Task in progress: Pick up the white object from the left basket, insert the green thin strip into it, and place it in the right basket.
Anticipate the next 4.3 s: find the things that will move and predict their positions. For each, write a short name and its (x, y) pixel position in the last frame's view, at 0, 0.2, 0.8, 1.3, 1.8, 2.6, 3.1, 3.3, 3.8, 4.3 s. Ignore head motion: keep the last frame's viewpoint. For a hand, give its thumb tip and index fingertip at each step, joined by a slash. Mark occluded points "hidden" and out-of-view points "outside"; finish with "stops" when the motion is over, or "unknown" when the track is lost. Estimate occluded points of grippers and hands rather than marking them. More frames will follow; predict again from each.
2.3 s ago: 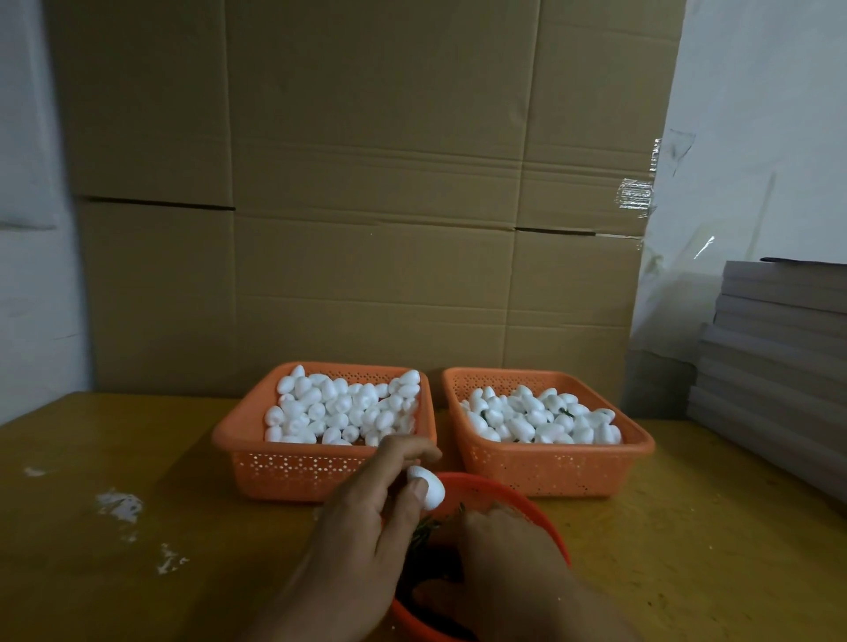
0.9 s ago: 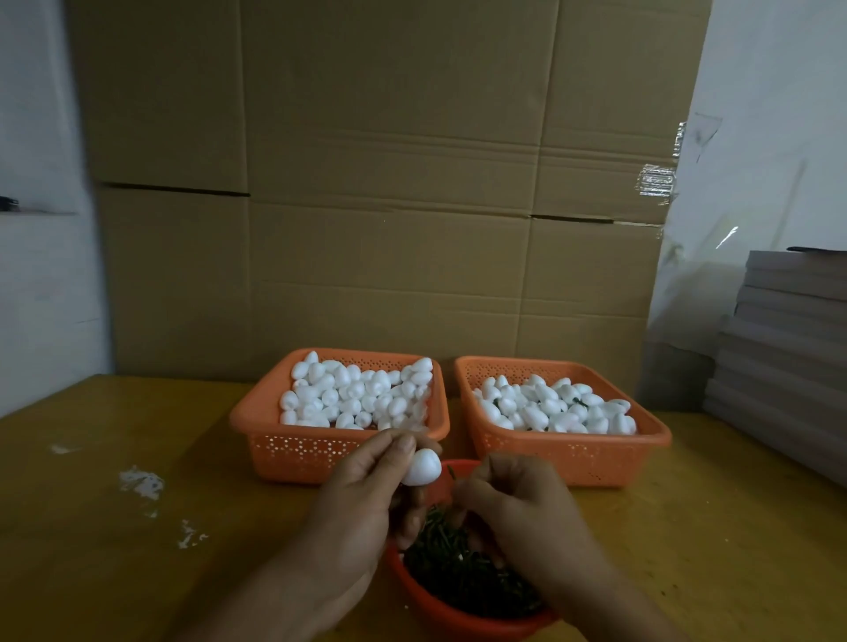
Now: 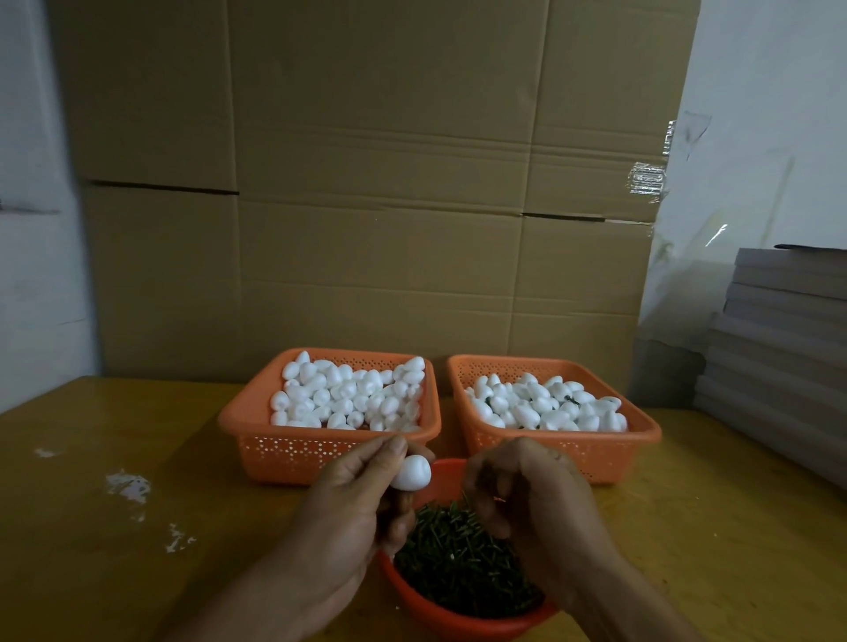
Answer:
white foam egg-shaped bud: (412, 473) (411, 471) (401, 469) (403, 474) (403, 478) (418, 444) (417, 444) (416, 443) (421, 443) (480, 400)
thin green stem: (451, 463) (453, 460) (440, 469) (430, 481) (423, 483) hidden hidden hidden hidden hidden
left hand: (405, 444)/(437, 461) (407, 442)/(434, 462) (393, 431)/(418, 462) (395, 431)/(421, 468) (401, 434)/(421, 467) (422, 456)/(436, 450) (429, 453)/(446, 442) (429, 454)/(445, 444) (436, 452)/(450, 445) (448, 483)/(446, 473)
right hand: (483, 467)/(493, 494) (474, 462)/(471, 490) (451, 472)/(446, 469) (441, 481)/(434, 481) (424, 480)/(426, 472) (418, 480)/(416, 482) (414, 480)/(406, 488) (412, 479)/(406, 487) (418, 475)/(412, 483) (479, 426)/(472, 432)

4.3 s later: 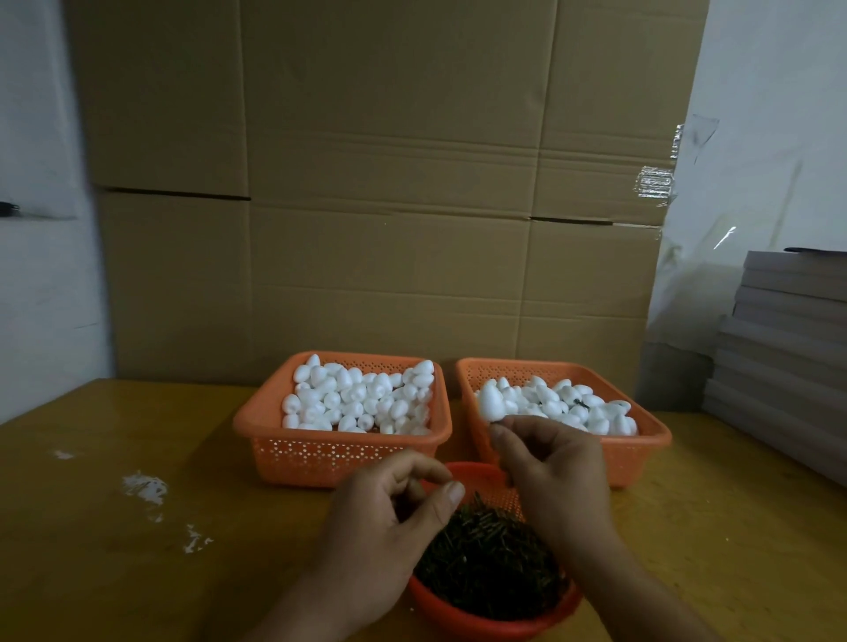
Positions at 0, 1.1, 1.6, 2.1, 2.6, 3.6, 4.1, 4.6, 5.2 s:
white foam egg-shaped bud: hidden hidden hidden hidden hidden (404, 372) (430, 435) (440, 473) (456, 475)
left hand: (463, 486)/(461, 476) (477, 508)/(465, 515) (458, 488)/(456, 499) (383, 377)/(392, 387) (400, 409)/(407, 401) (404, 365)/(403, 364) (436, 446)/(453, 427) (453, 467)/(470, 437) (476, 486)/(484, 444)
right hand: (491, 430)/(485, 435) (580, 405)/(587, 411) (576, 417)/(546, 387) (493, 476)/(471, 451) (486, 488)/(467, 460) (479, 491)/(460, 461) (473, 515)/(445, 479) (437, 549)/(444, 533) (460, 524)/(462, 524)

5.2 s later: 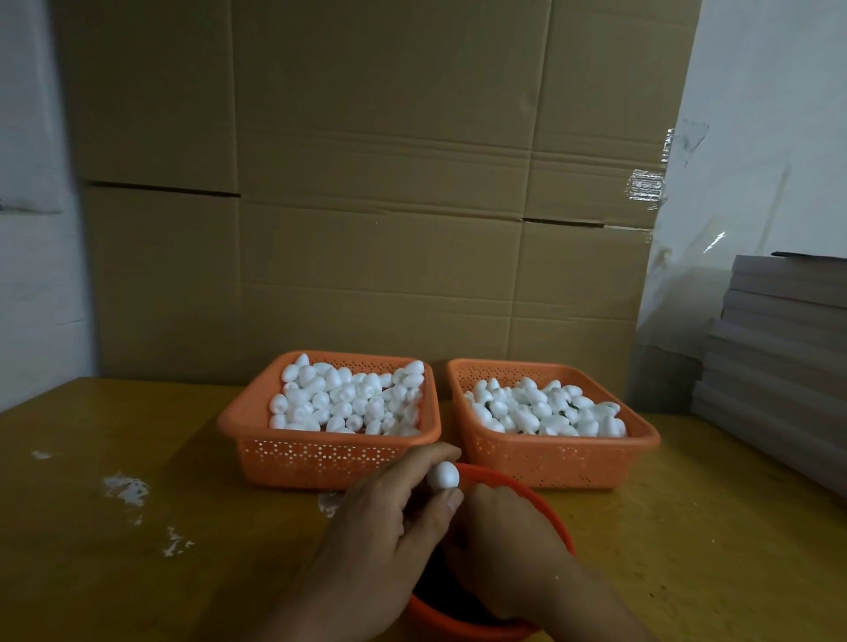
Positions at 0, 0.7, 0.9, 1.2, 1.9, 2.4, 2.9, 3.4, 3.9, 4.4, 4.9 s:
white foam egg-shaped bud: (443, 477) (440, 478) (437, 479) (425, 468) (413, 457) (412, 463) (414, 470) (421, 473) (428, 460) (427, 456) (429, 452)
left hand: (463, 488)/(471, 446) (451, 471)/(463, 438) (439, 464)/(460, 445) (420, 444)/(444, 465) (413, 426)/(436, 454) (413, 425)/(429, 472) (418, 433)/(427, 478) (428, 450)/(435, 474) (435, 453)/(442, 456) (437, 452)/(450, 452) (441, 453)/(457, 455)
right hand: (447, 527)/(450, 526) (460, 526)/(463, 533) (457, 512)/(464, 521) (460, 492)/(464, 499) (461, 489)/(446, 474) (453, 479)/(441, 478) (448, 480)/(446, 469) (442, 485)/(439, 498) (434, 483)/(435, 489) (432, 489)/(423, 499) (434, 485)/(425, 502)

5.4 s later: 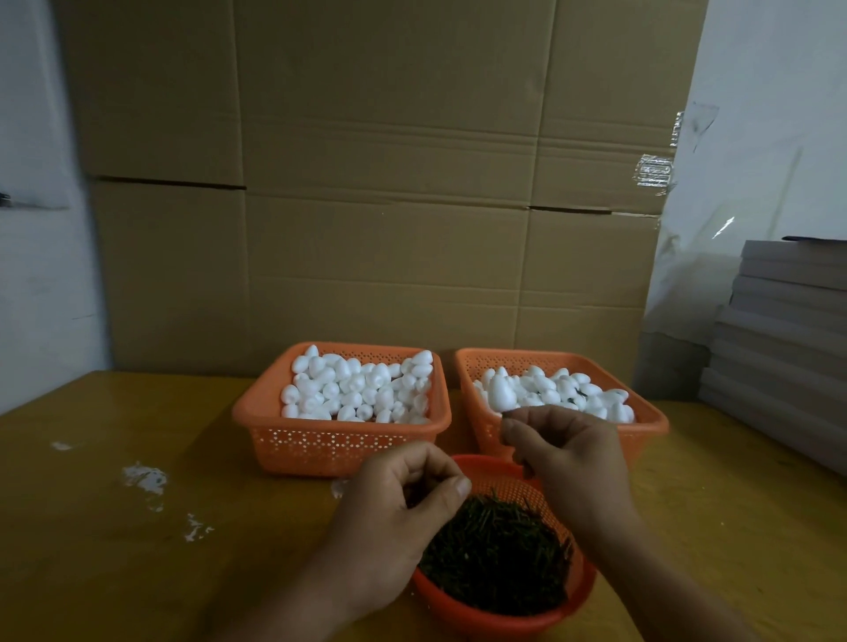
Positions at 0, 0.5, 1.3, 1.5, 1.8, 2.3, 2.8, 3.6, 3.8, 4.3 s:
white foam egg-shaped bud: (502, 394) (562, 372) (565, 381) (566, 383) stops
white foam egg-shaped bud: hidden hidden hidden hidden hidden hidden hidden (407, 369) (412, 362) (436, 428)
left hand: (471, 478)/(471, 489) (494, 509)/(478, 522) (462, 477)/(478, 501) (453, 473)/(475, 493) (414, 428)/(430, 415) (412, 412)/(416, 408) (416, 422)/(416, 421) (405, 371)/(411, 347) (414, 363)/(420, 354) (438, 430)/(460, 413)
right hand: (504, 423)/(501, 428) (576, 386)/(570, 404) (591, 392)/(588, 415) (582, 397)/(566, 401) (548, 429)/(525, 403) (507, 459)/(487, 429) (495, 465)/(478, 437) (492, 472)/(474, 449) (490, 474)/(472, 451) (478, 497)/(462, 462)

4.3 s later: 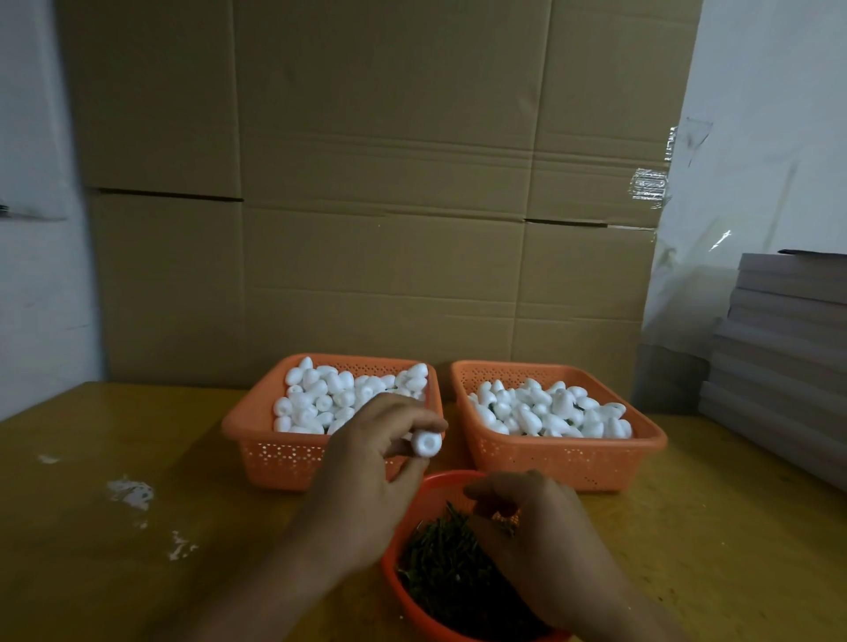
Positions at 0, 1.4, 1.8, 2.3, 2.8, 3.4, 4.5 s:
white foam egg-shaped bud: (426, 443) (442, 464) (427, 465) (420, 463) (420, 465) (430, 472) (441, 437)
thin green stem: hidden hidden (451, 514) (459, 485) (451, 466) (441, 473) hidden
left hand: (428, 446)/(450, 429) (458, 470)/(464, 462) (425, 449)/(446, 439) (419, 443)/(432, 466) (422, 437)/(437, 474) (431, 441)/(440, 476) (471, 458)/(424, 383)
right hand: (469, 515)/(453, 479) (482, 493)/(454, 450) (458, 524)/(470, 507) (472, 510)/(469, 475) (462, 480)/(463, 460) (445, 492)/(451, 475) (440, 478)/(460, 469)

